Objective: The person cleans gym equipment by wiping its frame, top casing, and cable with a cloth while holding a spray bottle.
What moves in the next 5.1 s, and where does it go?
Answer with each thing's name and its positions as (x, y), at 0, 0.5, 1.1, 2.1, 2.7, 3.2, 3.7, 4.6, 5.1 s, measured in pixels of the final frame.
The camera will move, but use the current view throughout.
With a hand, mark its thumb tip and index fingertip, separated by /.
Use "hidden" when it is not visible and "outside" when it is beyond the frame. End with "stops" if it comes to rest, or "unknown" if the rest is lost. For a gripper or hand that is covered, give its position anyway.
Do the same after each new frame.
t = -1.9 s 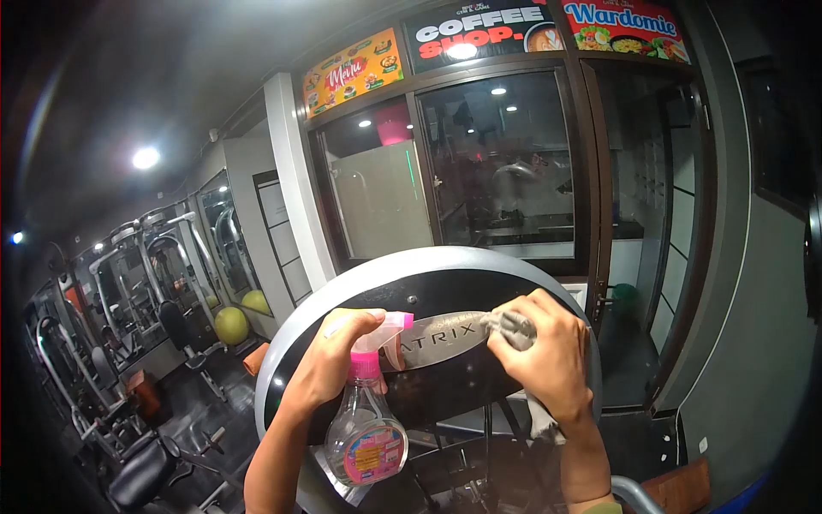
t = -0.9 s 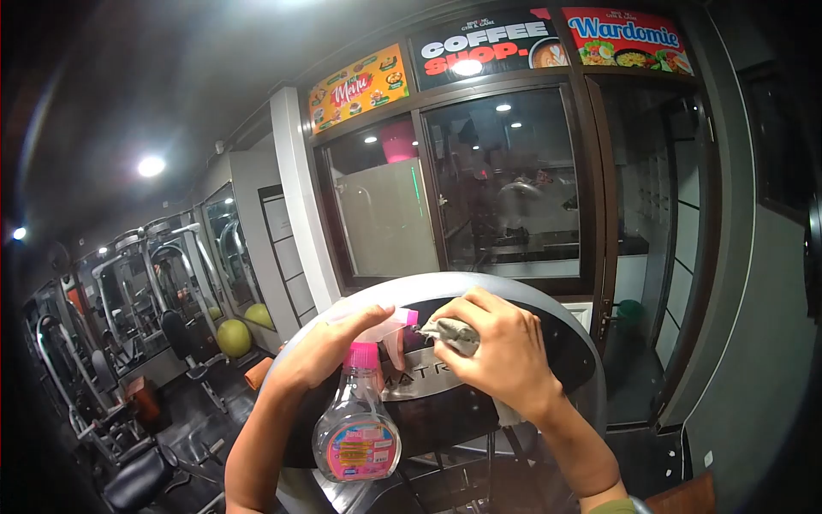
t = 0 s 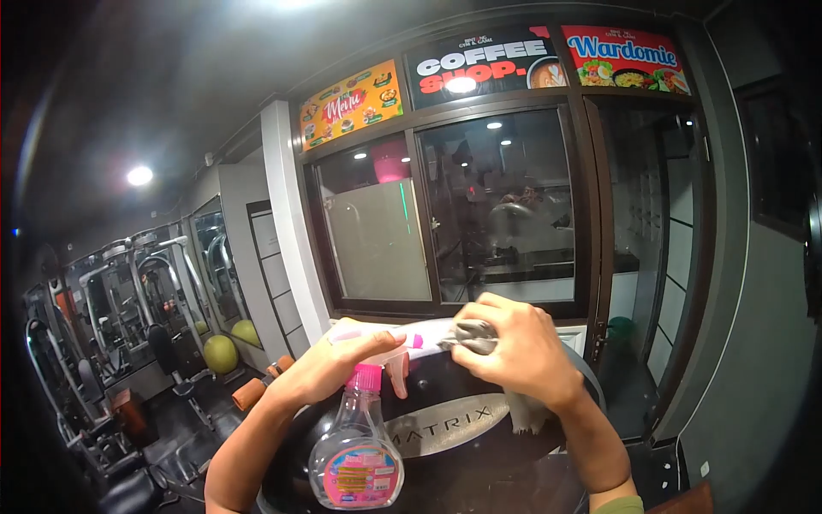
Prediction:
clear spray bottle with pink nozzle: (360, 441) (364, 432) (390, 431) (399, 439) (398, 449) (397, 453) (398, 460) (381, 510) outside
grey cleaning cloth: (477, 339) (499, 319) (546, 333) (491, 314) (508, 351) (548, 359) (495, 377) (516, 426) (538, 445)
left hand: (397, 335)/(402, 368) (396, 326)/(401, 365) (423, 345)/(427, 329) (416, 354)/(427, 333) (425, 368)/(439, 344) (439, 354)/(440, 366) (445, 356)/(446, 390) (426, 420)/(432, 450) (462, 456)/(452, 483)
right hand: (457, 348)/(462, 327) (478, 322)/(483, 312) (529, 338)/(535, 331) (477, 315)/(480, 302) (493, 354)/(496, 336) (535, 366)/(540, 352) (481, 382)/(483, 361) (496, 429)/(503, 412) (518, 441)/(523, 426)

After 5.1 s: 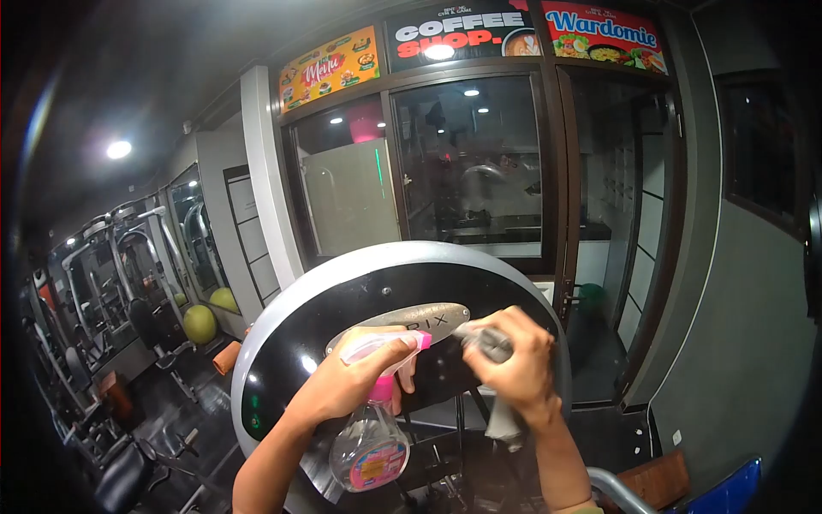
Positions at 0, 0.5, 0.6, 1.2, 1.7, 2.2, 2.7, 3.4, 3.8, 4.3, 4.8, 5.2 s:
clear spray bottle with pink nozzle: (372, 427) (387, 429) (394, 431) (412, 451) (416, 456) (447, 463) (482, 448) (451, 444) (450, 453) (428, 434) (419, 418) (418, 419)
grey cleaning cloth: (492, 350) (511, 348) (500, 360) (508, 378) (524, 375) (505, 401) (561, 394) (544, 362) (544, 350) (522, 340) (497, 336) (487, 318)
left hand: (415, 336)/(409, 372) (424, 345)/(425, 379) (432, 351)/(430, 382) (443, 388)/(438, 406) (446, 390)/(439, 413) (473, 413)/(467, 420) (501, 403)/(497, 414) (480, 417)/(466, 417) (469, 401)/(469, 406) (452, 371)/(453, 378) (443, 343)/(439, 359) (438, 337)/(434, 359)
right hand: (472, 345)/(476, 329) (493, 344)/(497, 327) (481, 353)/(486, 338) (488, 370)/(491, 353) (507, 368)/(510, 353) (489, 398)/(494, 378) (546, 389)/(556, 373) (523, 362)/(528, 347) (528, 347)/(529, 334) (507, 336)/(509, 320) (484, 335)/(485, 320) (475, 317)/(475, 301)

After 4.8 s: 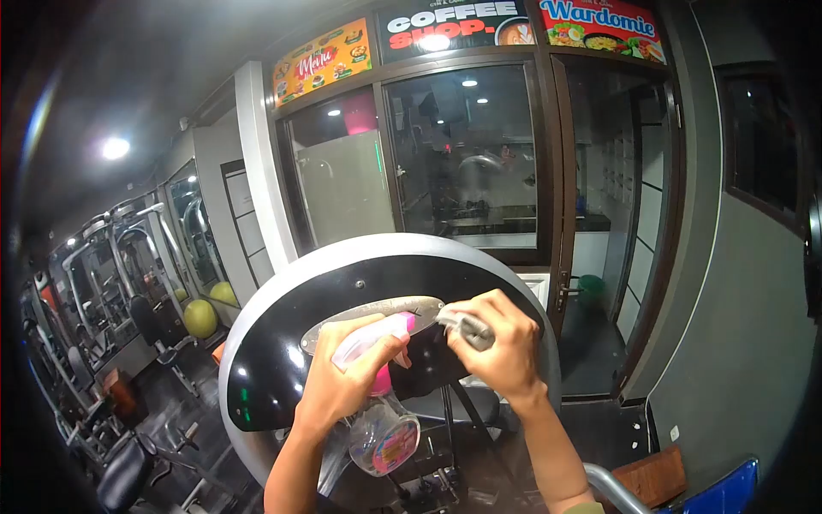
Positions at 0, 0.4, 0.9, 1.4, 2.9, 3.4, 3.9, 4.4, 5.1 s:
clear spray bottle with pink nozzle: (383, 411) (381, 412) (374, 414) (366, 399) (369, 377) (368, 348) (372, 340) (378, 349) (378, 361)
grey cleaning cloth: (470, 330) (460, 311) (450, 307) (452, 300) (459, 253) (427, 227) (435, 221) (453, 245) (469, 274)
left hand: (405, 337)/(405, 353) (400, 331)/(400, 353) (388, 323)/(393, 350) (385, 302)/(389, 329) (382, 284)/(380, 313) (383, 259)/(385, 295) (390, 258)/(388, 295) (397, 259)/(392, 296) (394, 268)/(394, 300)
right hand: (456, 329)/(457, 313) (447, 310)/(447, 294) (435, 304)/(436, 290) (435, 301)/(440, 288) (444, 254)/(454, 244) (415, 228)/(427, 219) (424, 221)/(432, 217) (440, 246)/(448, 234) (456, 273)/(463, 259)

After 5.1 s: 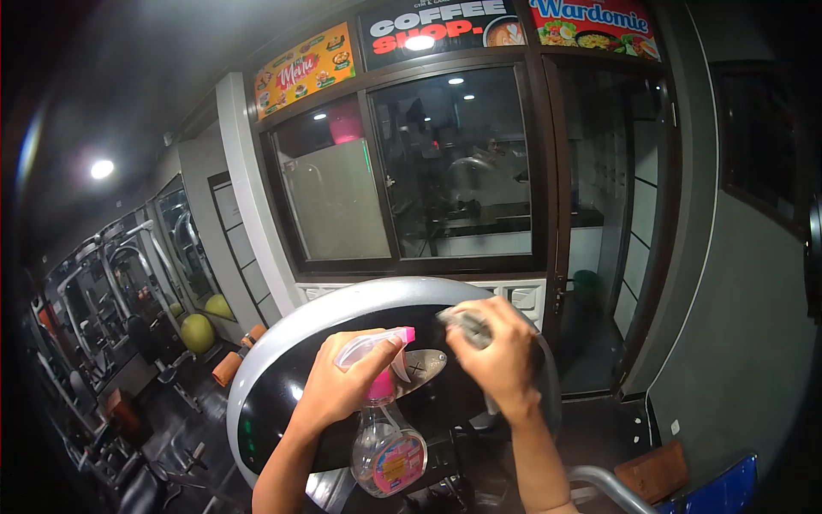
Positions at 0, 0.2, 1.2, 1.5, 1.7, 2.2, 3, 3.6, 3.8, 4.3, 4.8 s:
clear spray bottle with pink nozzle: (385, 428) (387, 432) (462, 460) (462, 444) (468, 445) (465, 448) (470, 449) (480, 445) (483, 441) (509, 420) (507, 412)
grey cleaning cloth: (470, 329) (474, 341) (527, 366) (542, 384) (542, 398) (529, 392) (532, 360) (525, 395) (556, 369) (544, 344) (511, 304)
left hand: (394, 338)/(396, 363) (396, 346)/(394, 364) (479, 420)/(477, 430) (483, 413)/(468, 433) (489, 414)/(468, 433) (488, 423)/(467, 436) (484, 413)/(471, 428) (500, 415)/(479, 427) (502, 406)/(488, 420) (532, 388)/(518, 398) (526, 377)/(511, 392)
right hand: (457, 327)/(464, 313) (456, 340)/(461, 326) (507, 363)/(513, 347) (525, 382)/(531, 370) (529, 390)/(535, 379) (513, 383)/(518, 370) (514, 358)/(518, 346) (518, 389)/(521, 376) (547, 357)/(552, 348) (532, 339)/(538, 329) (498, 304)/(502, 295)

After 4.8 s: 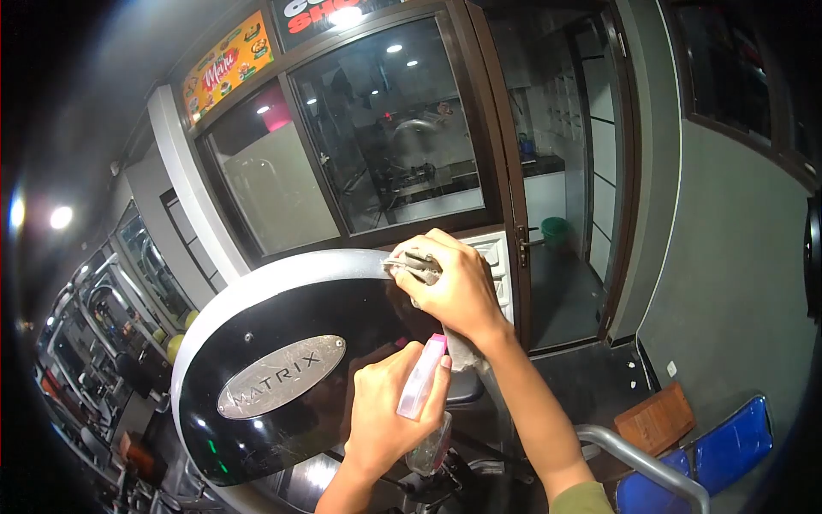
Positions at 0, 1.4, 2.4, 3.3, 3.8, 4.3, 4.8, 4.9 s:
clear spray bottle with pink nozzle: (424, 405) (428, 408) (481, 424) (479, 422) (479, 430) (466, 439) (458, 445) (457, 445)
grey cleaning cloth: (416, 267) (510, 347) (522, 371) (530, 370) (531, 364) (515, 361) (500, 369) (500, 392)
left hand: (443, 358)/(428, 379) (447, 367)/(429, 386) (484, 379)/(484, 390) (484, 389)/(485, 397) (485, 400)/(488, 404) (476, 410)/(477, 416) (467, 414)/(472, 425) (465, 414)/(471, 425)
right hand: (398, 270)/(403, 258) (502, 330)/(508, 322) (509, 366)/(516, 352) (523, 339)/(525, 340) (523, 340)/(521, 345) (505, 355)/(512, 343) (490, 372)/(494, 362) (490, 391)/(491, 382)

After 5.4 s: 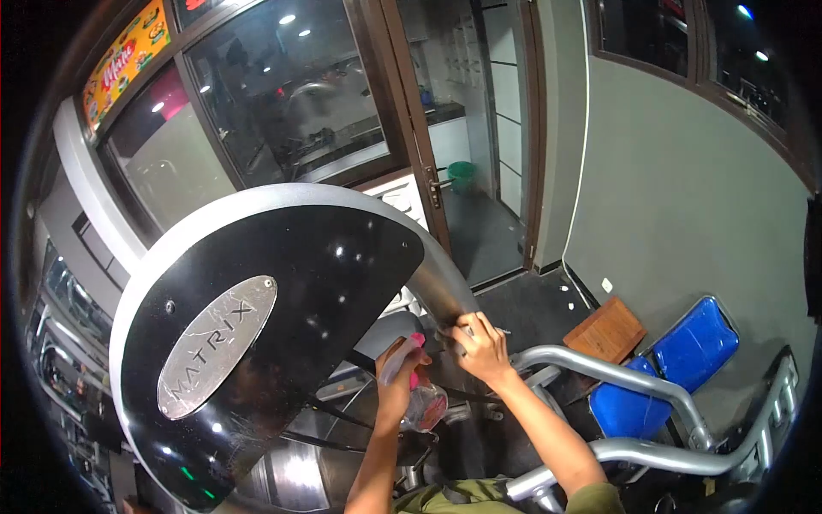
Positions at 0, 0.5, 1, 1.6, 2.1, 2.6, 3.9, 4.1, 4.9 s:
clear spray bottle with pink nozzle: (416, 388) (411, 389) (427, 381) (443, 377) (436, 379) (428, 384) (426, 391) (430, 391) (436, 394)
grey cleaning cloth: (460, 337) (473, 326) (496, 330) (495, 331) (465, 314) (459, 319) (484, 340) (485, 318) (481, 366)
left hand: (417, 349)/(424, 354) (419, 354)/(429, 348) (431, 348)/(436, 351) (447, 347)/(448, 350) (438, 345)/(439, 348) (433, 355)/(431, 358) (436, 367)/(435, 372) (440, 366)/(438, 377) (441, 376)/(441, 380)
right hand: (454, 341)/(446, 329) (460, 316)/(468, 312) (478, 293)/(477, 291) (486, 302)/(489, 301) (458, 312)/(466, 296) (453, 315)/(461, 301) (490, 306)/(484, 303) (482, 296)/(478, 295) (472, 359)/(483, 352)

